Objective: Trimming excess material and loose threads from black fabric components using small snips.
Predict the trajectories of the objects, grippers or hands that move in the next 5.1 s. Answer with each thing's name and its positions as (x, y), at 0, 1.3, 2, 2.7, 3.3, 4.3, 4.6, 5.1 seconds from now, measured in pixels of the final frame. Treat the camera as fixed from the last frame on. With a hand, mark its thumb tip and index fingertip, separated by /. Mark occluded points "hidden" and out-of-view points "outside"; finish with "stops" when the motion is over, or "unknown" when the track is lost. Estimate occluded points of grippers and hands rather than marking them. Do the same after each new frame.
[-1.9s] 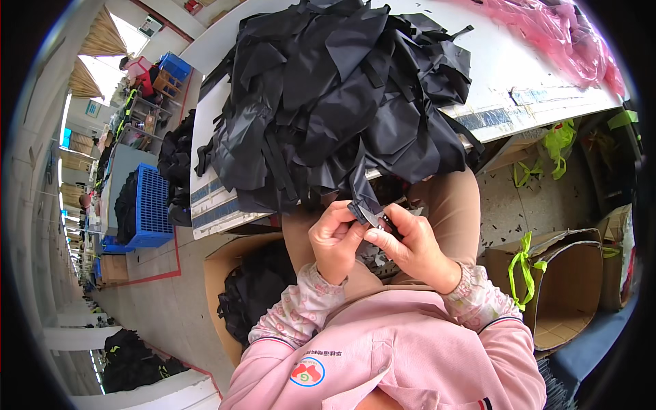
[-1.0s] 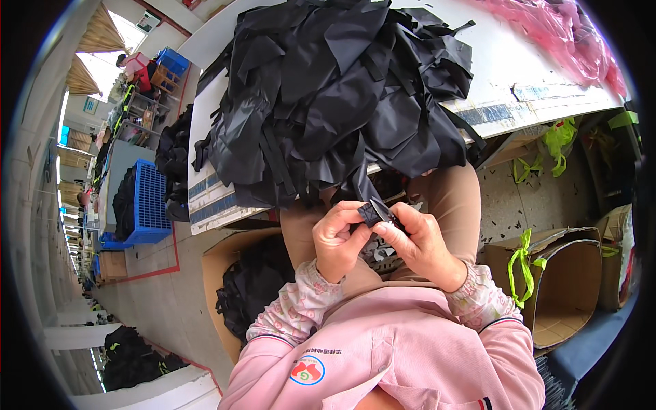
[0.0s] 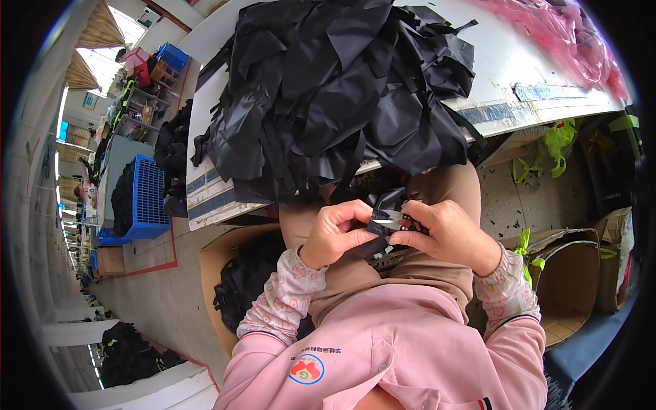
small metal thread snips: (401, 220) (394, 259) (408, 226) (402, 223) (398, 224) (404, 213) (390, 211) (404, 220)
black fabric piece with strap: (379, 221) (375, 266) (368, 232) (376, 224) (383, 222) (301, 262) hidden hidden
black fabric piece with strap: (242, 123) (242, 123) (242, 123) (242, 123) (242, 123) (242, 123) (242, 123) (243, 109)
left hand: (375, 237)/(378, 225) (366, 273)/(372, 271) (370, 225)/(376, 216) (374, 225)/(380, 216) (377, 227)/(382, 216) (273, 306)/(271, 298) (274, 207)/(273, 206) (250, 139)/(244, 141)
right hand: (397, 241)/(418, 228) (396, 282)/(407, 260) (400, 245)/(420, 231) (394, 244)/(412, 229) (390, 242)/(409, 227) (399, 226)/(413, 212) (388, 223)/(398, 208) (401, 233)/(411, 220)

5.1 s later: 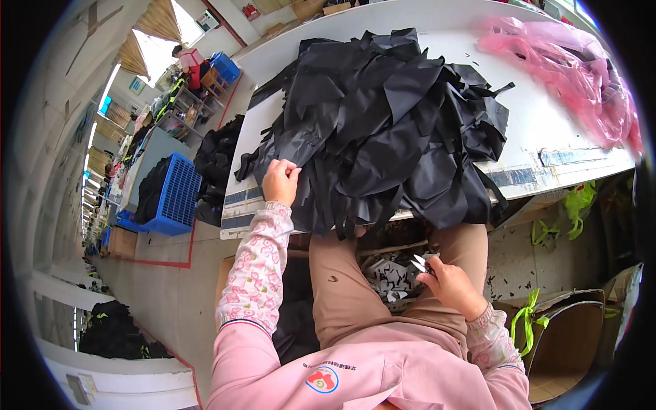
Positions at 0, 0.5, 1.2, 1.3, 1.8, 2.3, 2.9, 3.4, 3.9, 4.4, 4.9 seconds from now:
small metal thread snips: (425, 268) (461, 230) (473, 231) (473, 230) (491, 221) (436, 249) (439, 254) (442, 244) (439, 236) (423, 260) (409, 265)
black fabric piece with strap: (299, 141) (204, 220) (427, 237) (434, 232) (416, 238) (400, 247) (398, 263) (406, 266) (409, 272) (399, 232) (400, 238)
left hand: (298, 170)/(292, 170) (172, 245)/(168, 221) (365, 216)/(403, 213) (372, 239)/(406, 231) (384, 237)/(379, 210) (398, 249)/(401, 226) (389, 249)/(394, 250) (404, 266)/(408, 249) (406, 277)/(411, 260) (392, 253)/(392, 247) (393, 260)/(393, 252)
right hand: (421, 278)/(431, 268) (439, 233)/(430, 228) (441, 236)/(447, 236) (442, 231)/(447, 230) (463, 220)/(472, 212) (409, 247)/(418, 228) (410, 259)/(421, 253) (418, 251)/(429, 252) (417, 256)/(420, 243) (415, 275)/(414, 274) (396, 280)/(406, 280)

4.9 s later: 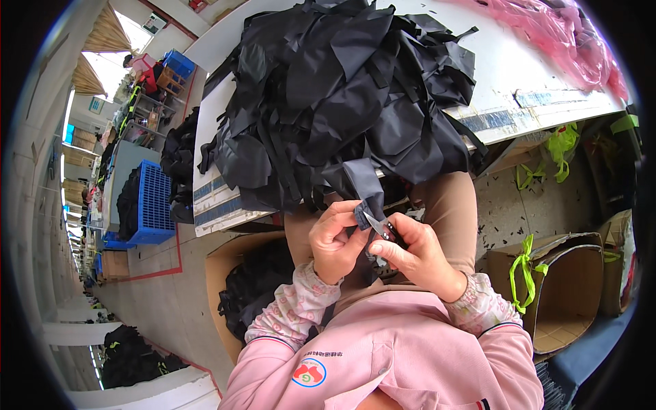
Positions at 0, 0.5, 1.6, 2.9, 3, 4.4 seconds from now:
small metal thread snips: (384, 230) (388, 225) (395, 236) (395, 269) (395, 269) (400, 237)
black fabric piece with strap: (362, 202) (363, 202) (370, 250) (372, 289) (372, 289) (376, 236)
left hand: (367, 226)/(365, 218) (369, 227)/(367, 220) (373, 250)/(378, 240) (363, 285)/(369, 284) (363, 286)/(369, 284) (382, 243)/(387, 234)
right hand: (372, 249)/(385, 246) (376, 243)/(390, 246) (389, 258)/(410, 246) (398, 289)/(406, 268) (398, 290)/(407, 269) (391, 257)/(415, 244)

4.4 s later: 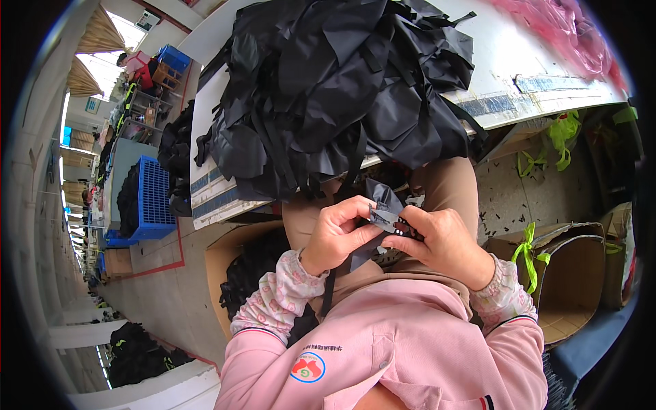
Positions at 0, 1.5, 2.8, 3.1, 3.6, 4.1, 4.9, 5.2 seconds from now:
small metal thread snips: (398, 224) (401, 220) (445, 185) (419, 186) (420, 185) (430, 168) (402, 195) (405, 194)
black fabric piece with strap: hidden hidden (377, 125) (398, 130) (378, 223) (381, 199) (372, 228) (373, 237)
left hand: (379, 231)/(384, 222) (260, 119)/(246, 110) (366, 168)/(365, 162) (370, 215)/(371, 208) (316, 186)/(353, 168) (361, 212)/(369, 201) (363, 202)/(333, 167) (368, 207)/(364, 178)
right hand: (388, 246)/(413, 232) (396, 227)/(406, 217) (427, 188)/(425, 181) (422, 179)/(403, 152) (394, 208)/(393, 201) (401, 178)/(407, 171) (377, 201)/(380, 170) (380, 201)/(386, 192)

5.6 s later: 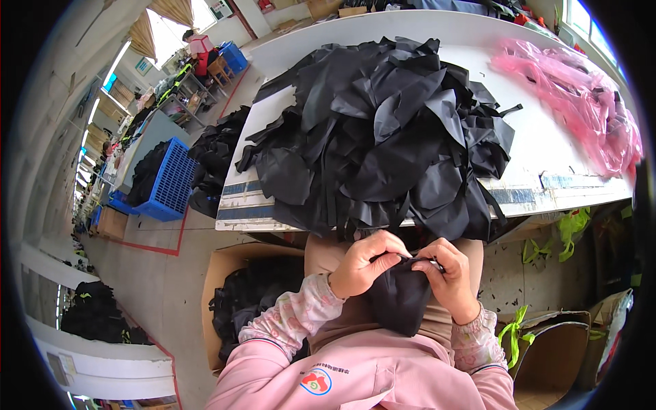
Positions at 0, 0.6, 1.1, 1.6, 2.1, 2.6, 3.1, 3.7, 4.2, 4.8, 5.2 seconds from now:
small metal thread snips: (436, 265) (435, 255) (432, 247) (415, 263) (411, 264) (416, 268) (425, 272) (422, 277) (425, 289) (411, 301) (429, 289)
black fabric piece with strap: (400, 292) (405, 289) (402, 290) (397, 263) (400, 262) (402, 268) (396, 280) (395, 286) (394, 299) (384, 313) (388, 298)
left hand: (401, 262)/(406, 257) (404, 272)/(406, 259) (405, 277)/(411, 268) (392, 256)/(395, 246) (396, 262)/(399, 254) (398, 268)/(401, 262) (398, 275)/(405, 267) (399, 286)/(406, 279) (388, 292)/(393, 290) (382, 308)/(387, 309) (389, 298)/(396, 296)
right hand: (415, 265)/(423, 257) (418, 261)/(426, 258) (413, 260)/(418, 247) (406, 278)/(406, 283) (399, 277)/(413, 279) (403, 279)/(413, 281) (416, 285)/(427, 288) (413, 292)/(432, 285) (418, 307)/(433, 295) (410, 319)/(420, 304) (419, 308)/(435, 297)

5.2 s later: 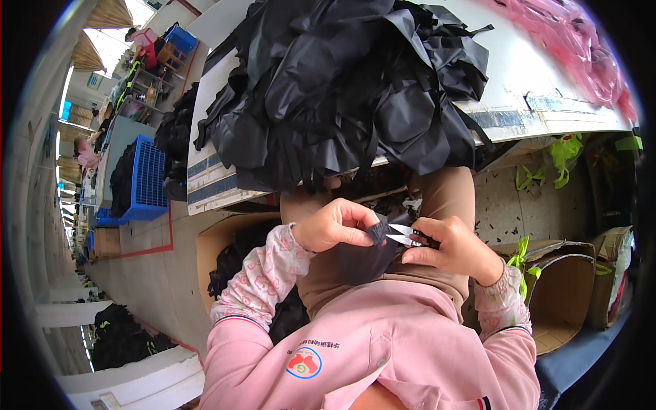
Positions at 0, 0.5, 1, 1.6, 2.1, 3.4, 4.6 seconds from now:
small metal thread snips: (414, 237) (404, 227) (400, 227) (420, 204) (411, 182) (417, 217) (433, 184)
black fabric piece with strap: (369, 253) (381, 233) (381, 233) (347, 241) hidden hidden hidden
black fabric piece with strap: (313, 64) (313, 64) (313, 64) (313, 64) (313, 64) (332, 256) (367, 203)
left hand: (370, 253)/(378, 250) (378, 227)/(385, 219) (381, 231)/(385, 224) (337, 239)/(337, 233) (302, 217)/(295, 197) (298, 239)/(305, 225) (388, 211)/(376, 185)
right hand: (406, 261)/(423, 245) (395, 247)/(414, 231) (392, 245)/(414, 236) (409, 217)/(420, 211) (402, 188)/(411, 187) (389, 251)/(375, 181) (405, 185)/(416, 186)

